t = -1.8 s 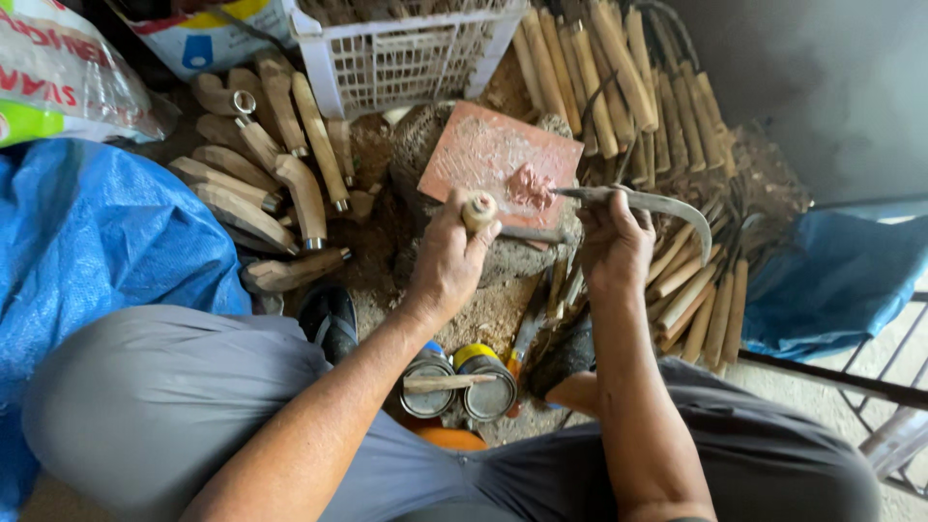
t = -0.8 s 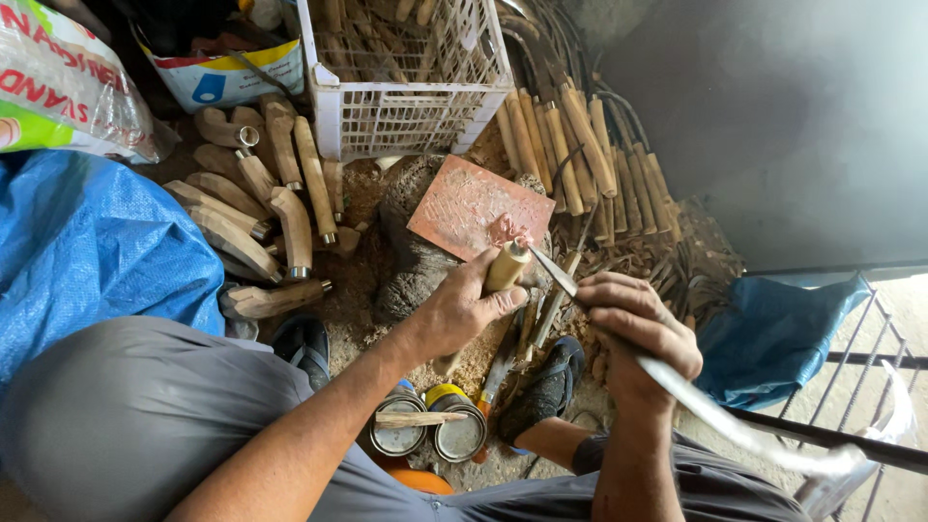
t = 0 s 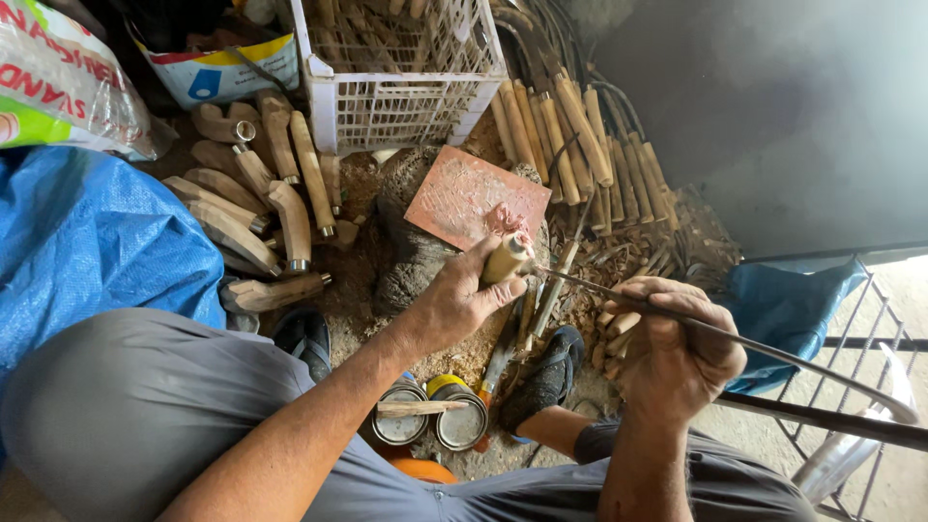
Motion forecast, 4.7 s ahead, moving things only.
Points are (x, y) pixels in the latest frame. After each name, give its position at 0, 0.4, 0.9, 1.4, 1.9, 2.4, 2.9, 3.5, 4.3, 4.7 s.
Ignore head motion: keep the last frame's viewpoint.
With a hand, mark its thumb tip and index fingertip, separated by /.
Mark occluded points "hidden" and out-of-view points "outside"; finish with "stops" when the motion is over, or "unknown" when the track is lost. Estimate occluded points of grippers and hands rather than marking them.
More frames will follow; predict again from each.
straight wooden sickle handle: (497, 267) (504, 270) (501, 271) (507, 272) (489, 273) (509, 276) (510, 280) stops
curved metal sickle blade: (703, 328) (711, 317) (694, 278) (741, 318) (738, 324) (752, 352) (745, 348) (736, 345) (738, 367) (735, 355)
left hand: (524, 283)/(517, 268) (530, 289)/(522, 266) (526, 286)/(518, 262) (531, 289)/(524, 272) (522, 282)/(519, 266) (535, 293)/(528, 278) (536, 296)/(529, 279) (534, 298)/(531, 282) stops
right hand: (662, 319)/(663, 302) (675, 311)/(673, 294) (652, 270)/(651, 260) (694, 302)/(692, 290) (658, 300)/(660, 292) (694, 328)/(691, 317) (677, 316)/(682, 300) (660, 318)/(664, 305) (673, 332)/(675, 313) (661, 325)/(666, 312)

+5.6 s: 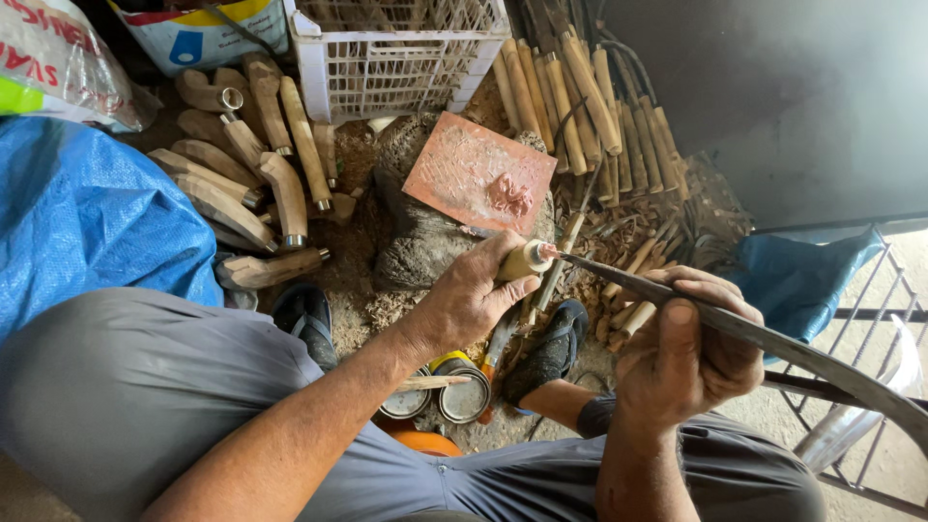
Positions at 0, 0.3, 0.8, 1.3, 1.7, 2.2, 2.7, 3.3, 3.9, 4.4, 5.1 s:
straight wooden sickle handle: (515, 262) (514, 257) (513, 256) (513, 259) (512, 256) (510, 258) (494, 255) (479, 251) (480, 277) (480, 264) (482, 264)
curved metal sickle blade: (761, 336) (755, 325) (760, 322) (756, 321) (761, 327) (750, 317) (720, 267) (678, 242) (623, 311) (622, 228) (610, 235)
left hand: (540, 283)/(542, 259) (537, 275)/(536, 258) (537, 275)/(533, 257) (538, 277)/(537, 255) (536, 276)/(530, 258) (531, 278)/(528, 258) (519, 268)/(510, 252) (510, 265)/(505, 244) (484, 287)/(485, 255) (483, 271)/(488, 259) (491, 271)/(488, 256)
right hand: (686, 305)/(689, 291) (679, 298)/(682, 281) (696, 292)/(691, 281) (688, 293)/(686, 279) (697, 300)/(694, 286) (683, 290)/(685, 279) (645, 250)/(629, 247) (586, 227)/(581, 236) (610, 307)/(581, 280) (615, 225)/(608, 190) (709, 246)/(659, 240)

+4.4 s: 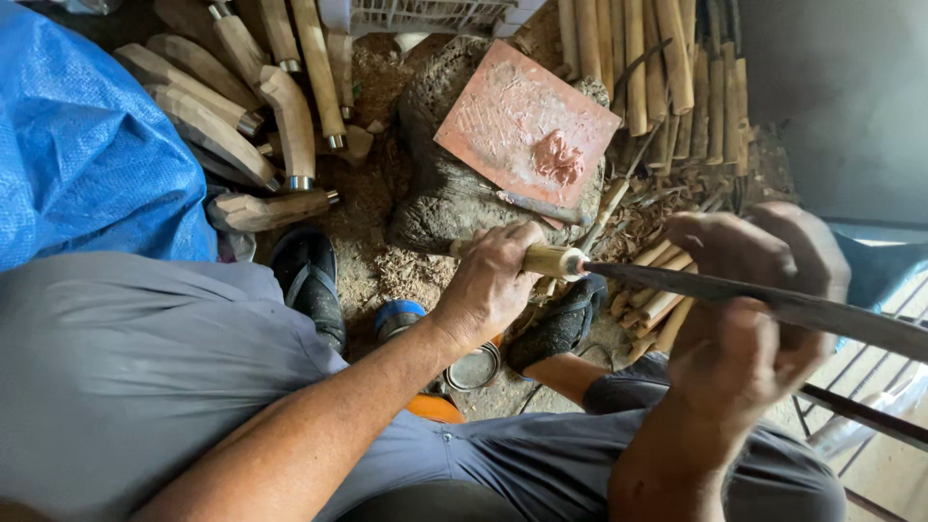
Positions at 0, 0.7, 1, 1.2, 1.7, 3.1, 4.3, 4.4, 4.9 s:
straight wooden sickle handle: (525, 257) (529, 259) (531, 256) (535, 250) (570, 271) (569, 295) (528, 251) (535, 251) (586, 257)
curved metal sickle blade: (776, 303) (738, 292) (718, 272) (829, 280) (835, 26) outside (846, 226) (798, 182) outside
left hand: (526, 263)/(536, 253) (537, 268)/(538, 252) (538, 260)/(536, 248) (556, 257)/(542, 241) (584, 276)/(600, 234) (597, 296)/(614, 237) (517, 287)/(530, 218) (551, 280)/(575, 220) (599, 293)/(604, 233)
right hand: (774, 303)/(758, 236) (903, 354)/(814, 319) (885, 324)/(802, 305) (893, 314)/(816, 259) outside/(890, 140) outside (736, 256)/(736, 267) (709, 232)/(705, 241) outside/(905, 181)

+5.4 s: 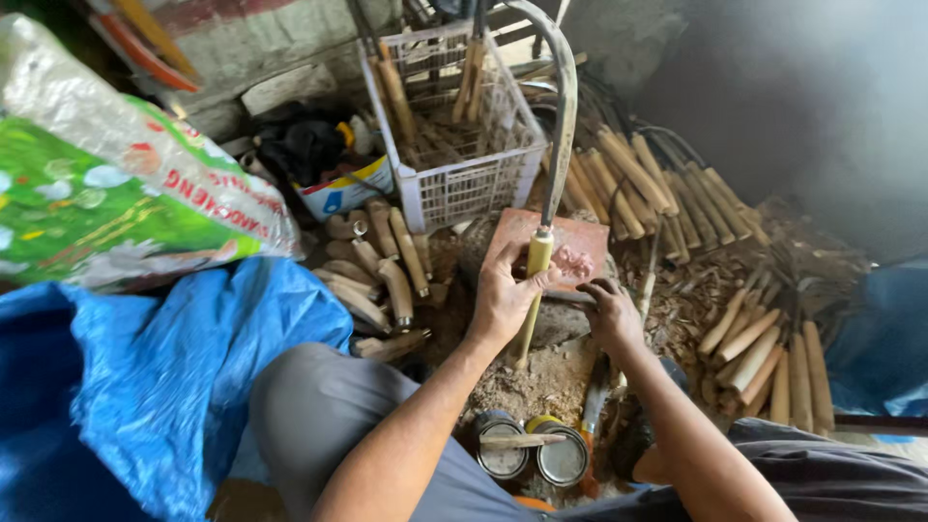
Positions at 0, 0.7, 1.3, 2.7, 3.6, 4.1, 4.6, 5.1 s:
straight wooden sickle handle: (534, 290) (529, 295) (521, 283) (552, 289) (558, 288) (576, 294) (596, 302) (551, 313)
curved metal sickle blade: (564, 101) (525, 115) (505, 95) (597, 147) (613, 157) (702, 218) (774, 265) (620, 230)
flat putty applicator stick: (568, 296) (582, 283) (598, 289) stops
left hand: (557, 274)/(550, 254) (534, 260)/(536, 239) (523, 240)/(521, 222) (587, 268)/(578, 273) (584, 281)/(574, 272) (600, 305)/(590, 279) (629, 297)/(641, 283) (569, 322)/(560, 292)
right hand: (579, 299)/(575, 279) (596, 287)/(586, 277) (534, 308)/(533, 278) (624, 32)/(606, 86) (627, 86)/(604, 111) (709, 175)/(703, 200) (668, 226)/(663, 235) (612, 249)/(618, 251)

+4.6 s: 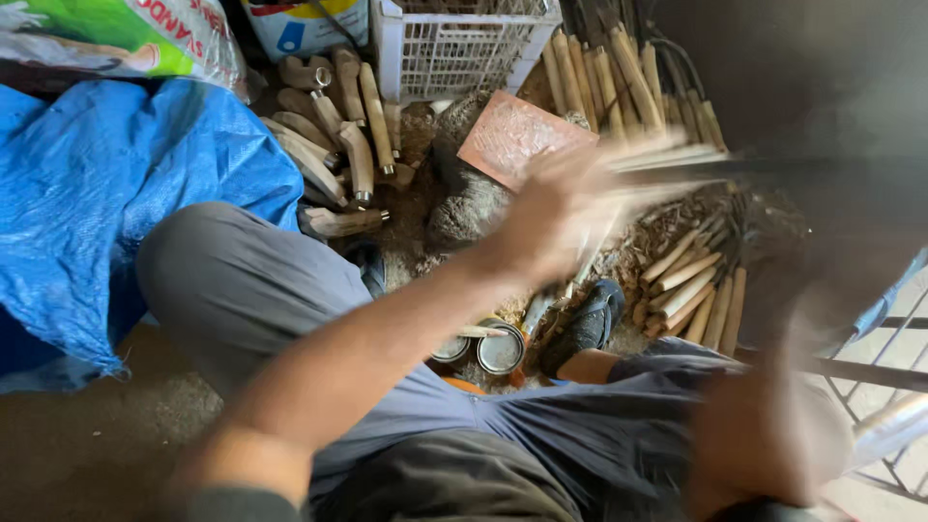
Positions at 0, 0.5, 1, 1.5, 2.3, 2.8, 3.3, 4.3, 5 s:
straight wooden sickle handle: (602, 181) (531, 204) (659, 140) (525, 192) (541, 186) (539, 161) (535, 170) (591, 151) (507, 193)
curved metal sickle blade: (798, 171) (644, 108) (887, 81) (657, 78) outside outside outside (811, 74) (667, 102)
left hand: (642, 178)/(655, 167) (547, 217)/(545, 184) (663, 153)/(685, 105) (521, 216)/(512, 159) (564, 154)/(566, 133) (547, 130)/(557, 107) (552, 134)/(559, 104) (624, 147)/(638, 119) (480, 225)/(476, 192)
right hand: (702, 109)/(688, 123) (630, 127)/(632, 135) (906, 52)/(873, 70) (612, 114)/(611, 126) (505, 241)/(507, 228) (518, 206)/(520, 209) (519, 212)/(510, 210) (863, 26)/(849, 59) (628, 127)/(632, 139)

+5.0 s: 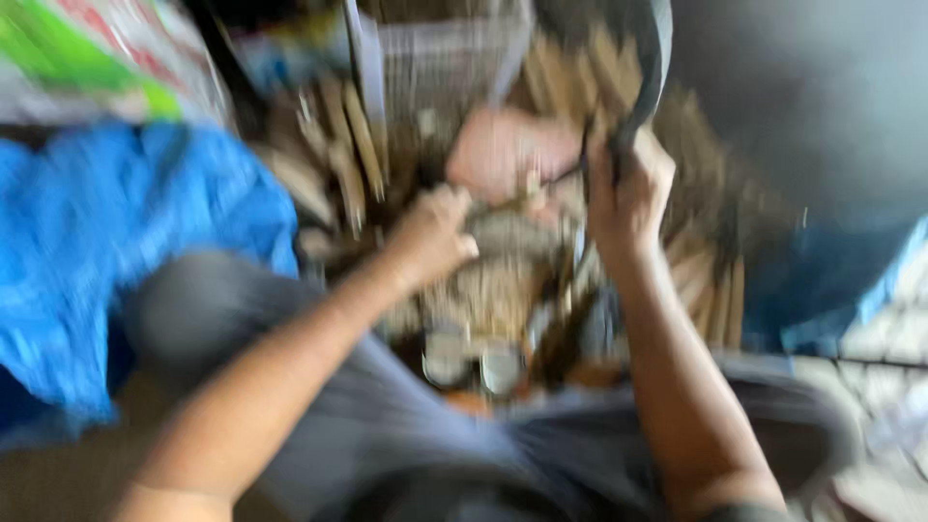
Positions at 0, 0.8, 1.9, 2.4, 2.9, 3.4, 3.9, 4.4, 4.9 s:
straight wooden sickle handle: (493, 210) (684, 155) (513, 191) (528, 151) (547, 155) (546, 140) (518, 129) (544, 155) (545, 174)
curved metal sickle blade: (638, 116) hidden (601, 13) (638, 1) (673, 40) (710, 63) (656, 11) outside (658, 42)
flat putty applicator stick: hidden hidden (560, 192) (620, 169) (602, 183) (588, 184) (547, 224) (616, 188) (602, 188)
left hand: (469, 243)/(463, 211) (671, 184)/(689, 146) (540, 178)/(543, 153) (536, 138)/(553, 139) (547, 147)/(560, 139) (559, 147)/(560, 129) (530, 132)/(530, 112) (552, 139)/(564, 135) (546, 137)/(568, 161)
right hand: (602, 142)/(608, 153) (737, 140)/(734, 141) (567, 194)/(569, 182) (639, 180)/(643, 153) (625, 190)/(635, 166) (610, 198)/(616, 173) (588, 242)/(586, 215) (639, 208)/(649, 178) (635, 205)/(646, 172)

